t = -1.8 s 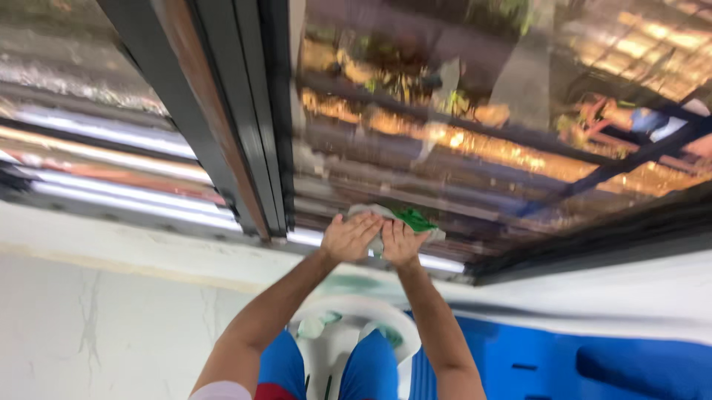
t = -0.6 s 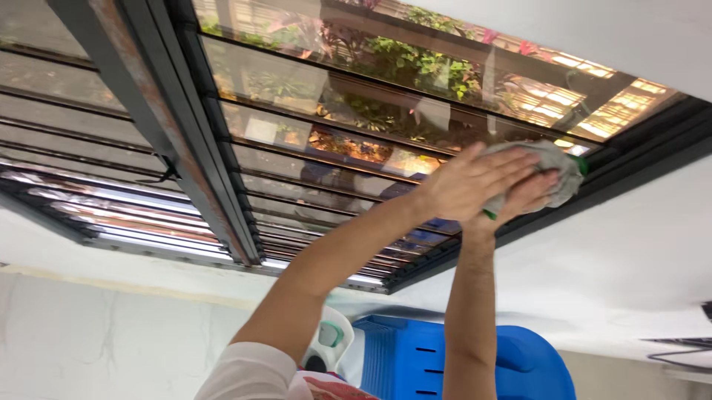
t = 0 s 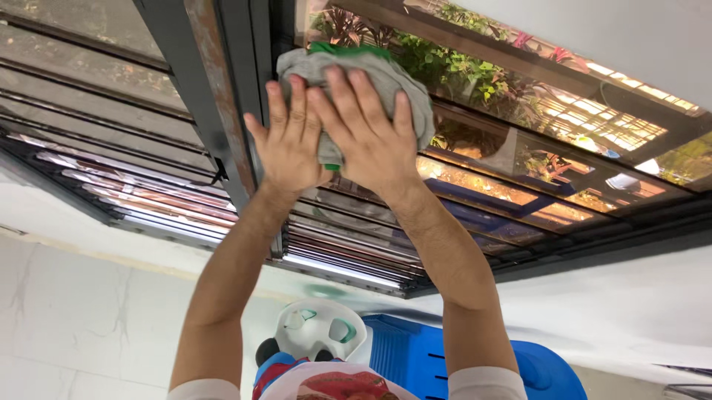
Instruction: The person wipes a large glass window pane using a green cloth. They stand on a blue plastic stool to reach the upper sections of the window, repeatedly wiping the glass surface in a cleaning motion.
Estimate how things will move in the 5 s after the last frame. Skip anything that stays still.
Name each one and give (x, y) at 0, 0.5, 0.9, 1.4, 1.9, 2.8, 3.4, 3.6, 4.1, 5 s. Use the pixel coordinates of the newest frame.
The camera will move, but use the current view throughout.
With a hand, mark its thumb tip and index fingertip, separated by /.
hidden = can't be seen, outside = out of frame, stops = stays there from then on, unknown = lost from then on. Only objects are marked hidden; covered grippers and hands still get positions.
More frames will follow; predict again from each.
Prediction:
green and grey cloth: (354, 102) (615, 180) (359, 145) (588, 228) (366, 196) (483, 218) (493, 233) (521, 230) (336, 186) (432, 220)
left hand: (339, 150)/(319, 92) (553, 200)/(595, 160) (322, 174)/(323, 127) (507, 205)/(549, 209) (340, 219)/(346, 196) (455, 227)/(481, 219) (455, 239)/(472, 231) (483, 239)/(505, 224) (306, 208)/(316, 187) (395, 234)/(408, 217)
right hand: (351, 131)/(331, 94) (518, 191)/(595, 163) (344, 171)/(336, 131) (505, 242)/(566, 220) (368, 222)/(362, 207) (452, 209)/(467, 197) (460, 240)/(466, 229) (473, 236)/(507, 223) (332, 200)/(323, 180) (414, 219)/(429, 203)

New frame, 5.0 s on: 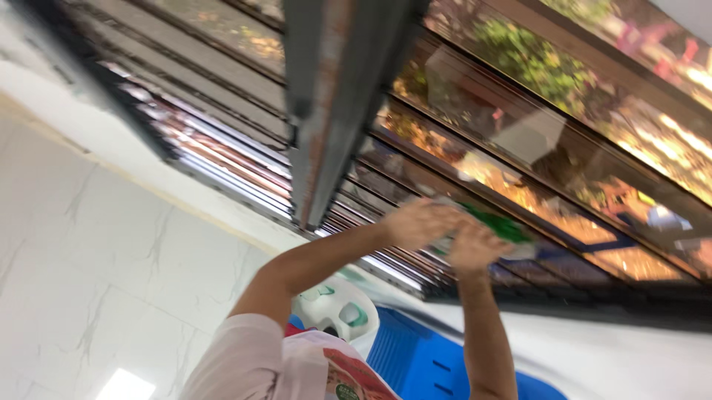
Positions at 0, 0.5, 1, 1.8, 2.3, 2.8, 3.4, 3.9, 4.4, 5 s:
green and grey cloth: (478, 230) (426, 205) (473, 231) (453, 166) (557, 234) (460, 154) (504, 254) (418, 216) (463, 239) (424, 216)
left hand: (437, 234)/(456, 220) (391, 217)/(411, 205) (420, 201)/(449, 206) (408, 195)/(420, 159) (512, 247)/(544, 232) (410, 192)/(421, 151) (464, 259)/(483, 250) (391, 221)/(405, 210) (434, 240)/(445, 235) (388, 224)/(400, 211)
right hand: (458, 225)/(479, 212) (413, 211)/(417, 191) (450, 235)/(475, 221) (427, 176)/(432, 150) (513, 247)/(530, 219) (447, 175)/(436, 138) (492, 262)/(496, 247) (411, 223)/(406, 211) (448, 245)/(447, 226) (412, 210)/(412, 199)

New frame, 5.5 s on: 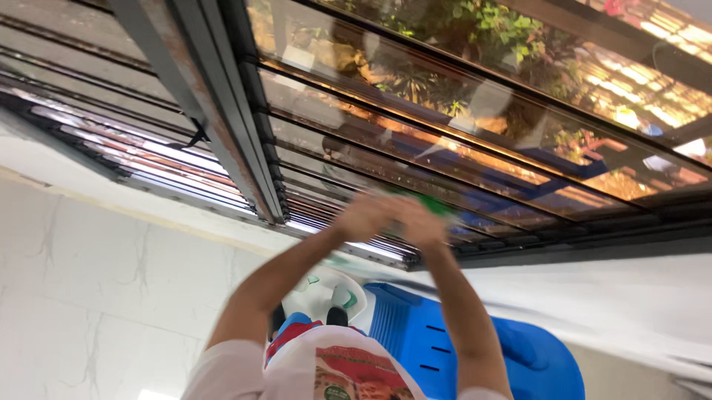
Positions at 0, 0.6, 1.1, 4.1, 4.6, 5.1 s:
green and grey cloth: (416, 212) (351, 166) (458, 205) (416, 184) (397, 178) (445, 199)
left hand: (384, 221)/(397, 207) (317, 192)/(328, 166) (421, 214)/(444, 197) (374, 168)/(403, 172) (364, 196)/(377, 179) (407, 199)/(430, 192)
right hand: (395, 216)/(392, 197) (336, 178)/(331, 156) (433, 209)/(451, 188) (409, 200)/(400, 184) (380, 201)/(376, 179) (427, 208)/(418, 192)

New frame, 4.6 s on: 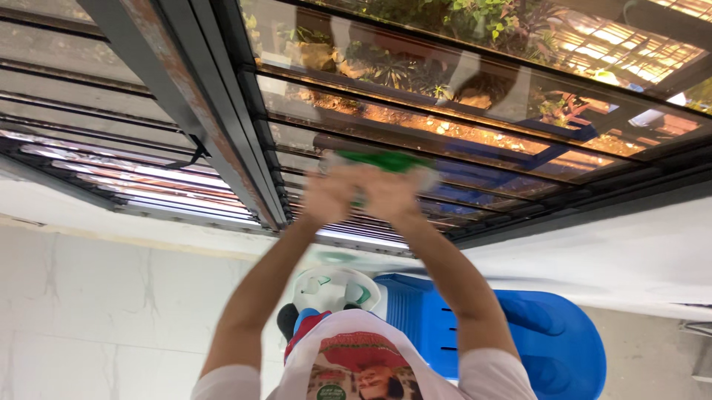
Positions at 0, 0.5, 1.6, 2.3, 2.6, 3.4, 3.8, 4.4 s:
green and grey cloth: (378, 173) (427, 186) (422, 202) (309, 180) (410, 197) (301, 175) (450, 218) (321, 188)
left hand: (349, 195)/(359, 176) (390, 191)/(411, 182) (393, 219)/(404, 206) (295, 202)/(295, 180) (382, 215)/(395, 199) (291, 205)/(289, 179) (419, 235)/(430, 216) (306, 205)/(307, 188)
right hand: (365, 198)/(358, 177) (410, 198)/(400, 184) (413, 220)/(407, 203) (308, 192)/(292, 173) (398, 216)/(394, 197) (305, 196)/(289, 175) (436, 235)/(432, 214) (323, 202)/(307, 183)

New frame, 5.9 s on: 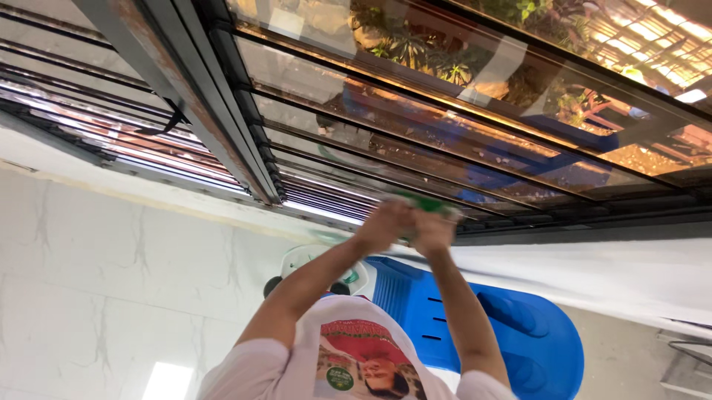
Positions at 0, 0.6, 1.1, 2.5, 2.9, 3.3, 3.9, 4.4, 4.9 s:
green and grey cloth: (423, 210) (314, 155) (461, 200) (548, 194) (338, 108) (472, 134) (425, 97) (356, 163) (363, 189)
left hand: (394, 229)/(407, 210) (289, 186)/(285, 159) (439, 219)/(453, 207) (503, 212)/(539, 189) (320, 159)/(312, 127) (440, 185)/(460, 139) (376, 157)/(388, 113) (348, 186)/(346, 167) (353, 206)/(356, 197)
right hand: (409, 220)/(408, 204) (307, 171)/(294, 145) (442, 210)/(456, 196) (500, 180)/(558, 183) (325, 133)/(323, 101) (439, 152)/(457, 119) (366, 128)/(406, 76) (363, 183)/(358, 180) (368, 208)/(370, 211)

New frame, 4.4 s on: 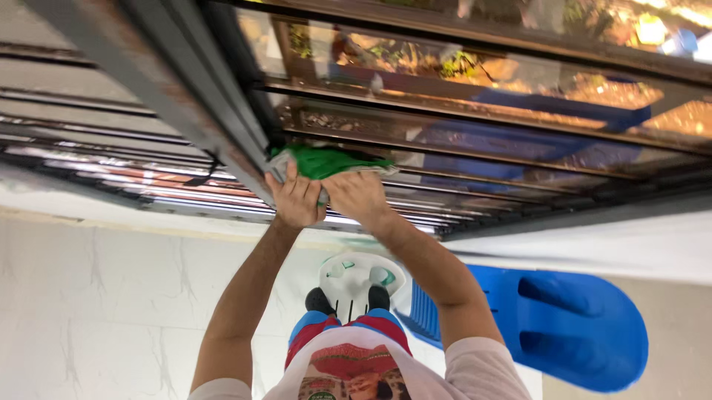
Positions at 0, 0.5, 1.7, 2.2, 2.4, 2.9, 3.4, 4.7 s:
green and grey cloth: (325, 169) (348, 191) (342, 205) (403, 211) (345, 202) (376, 207) (372, 209) (419, 156)
left hand: (321, 192)/(316, 175) (342, 209)/(343, 200) (333, 219)/(335, 212) (377, 222)/(386, 211) (326, 218)/(331, 203) (359, 221)/(370, 213) (349, 225)/(358, 215) (396, 182)/(409, 160)
right hand: (334, 187)/(330, 184) (356, 209)/(358, 211) (345, 215)/(344, 212) (391, 217)/(392, 215) (336, 212)/(330, 205) (372, 218)/(364, 212) (355, 211)/(356, 207) (415, 166)/(431, 155)

